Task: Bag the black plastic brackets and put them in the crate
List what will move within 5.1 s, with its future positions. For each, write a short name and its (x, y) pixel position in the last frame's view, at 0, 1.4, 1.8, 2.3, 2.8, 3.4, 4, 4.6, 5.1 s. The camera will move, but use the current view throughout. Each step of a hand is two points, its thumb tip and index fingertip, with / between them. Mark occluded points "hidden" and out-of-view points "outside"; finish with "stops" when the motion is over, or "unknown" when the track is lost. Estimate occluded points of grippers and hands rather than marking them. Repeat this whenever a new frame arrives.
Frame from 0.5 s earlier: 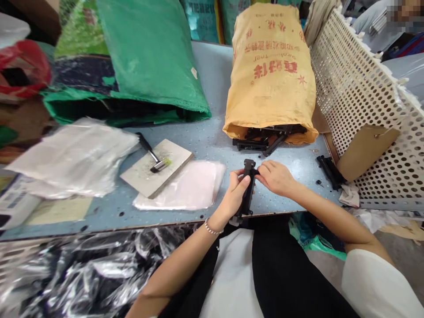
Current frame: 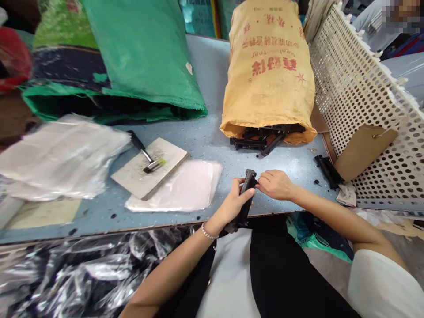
black plastic bracket set: (248, 143) (248, 143) (248, 143) (248, 143) (248, 143) (245, 143) (247, 171) (229, 174) (237, 191)
black plastic bracket set: (274, 142) (274, 142) (273, 137) (255, 180) (245, 183) (230, 188) hidden hidden (266, 187)
black plastic bracket set: (245, 196) (237, 186) (228, 188) (282, 184) stops
left hand: (255, 187)/(248, 182) (229, 164)/(231, 170) (229, 170)/(228, 178) (248, 169)/(248, 161) (245, 173)/(242, 170) (226, 176)/(228, 174) (256, 173)/(246, 159) (229, 168)/(222, 160) (234, 183)/(230, 174)
right hand: (252, 186)/(261, 190) (240, 209)/(245, 208) (272, 145)/(278, 135) (267, 182)/(256, 194) (255, 175)/(256, 179) (251, 150)/(249, 140) (263, 169)/(262, 167) (237, 198)/(242, 198) (266, 136)/(273, 136)

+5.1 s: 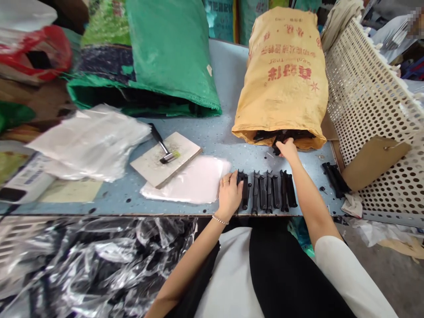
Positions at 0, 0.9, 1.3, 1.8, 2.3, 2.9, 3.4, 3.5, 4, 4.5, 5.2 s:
black plastic bracket set: (280, 142) (233, 188) (223, 186) (234, 226) (226, 166) (202, 192) (148, 203) (92, 248) outside hidden hidden
black plastic bracket set: (242, 190) (254, 189) (259, 188) (259, 188) (259, 188) (259, 188) (259, 188) (259, 188) (259, 188) (259, 188) (251, 187)
clear plastic bag: hidden hidden hidden hidden (207, 179) (199, 177) (174, 189) (144, 219) outside hidden hidden
left hand: (241, 182)/(237, 173) (242, 176)/(240, 180) (236, 184)/(222, 173) (246, 193)/(255, 220) (206, 179)/(207, 183) (184, 181)/(190, 164) (194, 226)/(193, 206) (169, 255)/(174, 234) outside (81, 304)/(76, 303) (208, 183)/(208, 187)
right hand: (275, 140)/(282, 140) (239, 205)/(246, 206) (255, 197)/(259, 186) (260, 220)/(247, 208) (240, 176)/(234, 178) (228, 192)/(221, 201) (196, 228)/(194, 206) (200, 232)/(192, 216) (209, 213)/(212, 206) (213, 218)/(217, 210) (255, 201)/(261, 185)

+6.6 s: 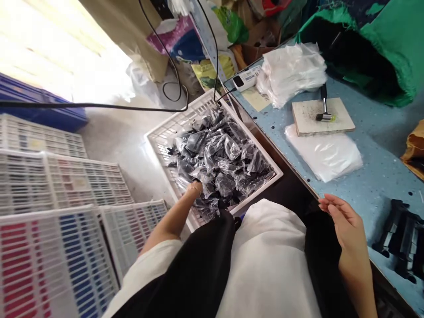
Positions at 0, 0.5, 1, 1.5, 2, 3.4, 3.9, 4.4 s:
black plastic bracket set: (396, 231) (399, 229) (377, 210) (351, 187) (379, 193) (253, 159) hidden hidden
clear plastic bag: hidden hidden (334, 161) (338, 158) (333, 160) (254, 155) hidden hidden
right hand: (330, 204)/(327, 197) (400, 239)/(414, 239) (371, 222)/(368, 215) (359, 199)/(344, 195) (385, 206)/(358, 195) (337, 194)/(332, 182) (338, 196)/(336, 192) (408, 256)/outside

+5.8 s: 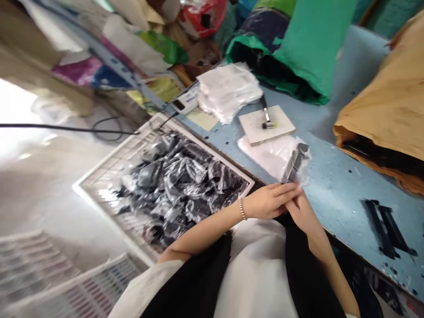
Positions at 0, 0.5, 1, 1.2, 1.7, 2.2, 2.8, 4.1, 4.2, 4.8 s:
black plastic bracket set: (293, 168) (149, 197) hidden hidden hidden hidden hidden hidden hidden hidden
black plastic bracket set: (388, 227) (383, 226) (379, 224) (380, 226) (325, 188) (299, 175) (308, 178) (276, 190) (259, 186) (199, 194)
clear plastic bag: (295, 164) (150, 197) hidden hidden hidden hidden hidden hidden hidden hidden
clear plastic bag: hidden hidden hidden hidden (287, 161) (293, 159) (291, 154) (279, 183) (263, 179) (199, 193)
left hand: (287, 204)/(305, 193) (185, 192)/(181, 188) (229, 194)/(228, 193) (283, 176)/(282, 169) (288, 163)/(283, 158) (285, 177)/(301, 169) (275, 159)/(275, 162) (263, 196)/(266, 195) (252, 191)/(255, 188) (212, 199)/(209, 194)
right hand: (285, 193)/(282, 185) (287, 197)/(286, 192) (370, 231)/(392, 229) (376, 239)/(396, 239) (328, 197)/(309, 198) (302, 178)/(290, 180) (315, 185)/(297, 182) (301, 210)/(291, 205) (305, 208)/(296, 203) (307, 198)/(305, 195)

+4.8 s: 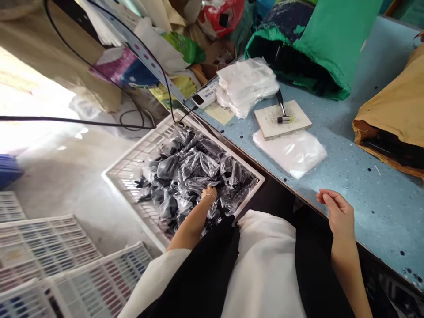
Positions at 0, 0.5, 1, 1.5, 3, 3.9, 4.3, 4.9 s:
black plastic bracket set: hidden hidden (402, 144) outside outside stops
black plastic bracket set: hidden hidden hidden hidden outside outside outside (374, 162)
left hand: (223, 192)/(220, 188) (259, 181)/(260, 166) (328, 174)/(325, 157) (389, 177)/(374, 168) (397, 179)/(383, 185) (386, 163)/(362, 156) (398, 159)/(373, 156) (334, 162)/(326, 153)
right hand: (323, 193)/(320, 191) (355, 192)/(344, 190) (365, 157)/(374, 151) (387, 181)/(387, 175) (421, 175)/(400, 176) (370, 184)/(346, 198) (374, 188)/(350, 202) (365, 157)/(364, 165)

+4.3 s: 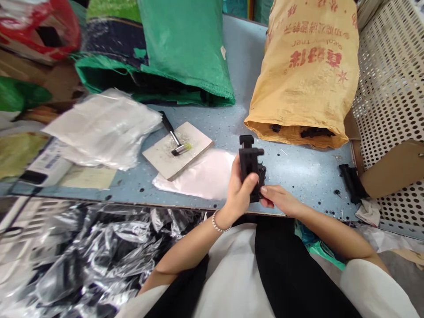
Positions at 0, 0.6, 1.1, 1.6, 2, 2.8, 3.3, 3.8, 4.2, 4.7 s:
black plastic bracket set: (250, 168) (244, 174) (273, 179) stops
black plastic bracket set: (276, 129) (276, 129) (277, 148) (273, 175) (253, 170) (266, 188) hidden hidden hidden (269, 187)
black plastic bracket set: (315, 133) (315, 133) (315, 133) (315, 133) (315, 133) (308, 135) (266, 189) (260, 170) (261, 186) (255, 188)
left hand: (255, 166)/(253, 160) (244, 167)/(238, 160) (260, 160)/(264, 155) (274, 172)/(274, 176) (257, 164)/(249, 156) (264, 174)/(262, 159) (275, 172)/(286, 183) (262, 164)/(259, 151) (265, 177)/(262, 160) (252, 182)/(253, 172)
right hand: (262, 189)/(260, 203) (264, 151)/(269, 156) (289, 153)/(279, 165) (286, 160)/(282, 171) (258, 191)/(262, 190) (311, 137)/(305, 131) (278, 180)/(282, 170) (264, 205)/(263, 197) (273, 174)/(275, 173) (307, 142)/(305, 134)

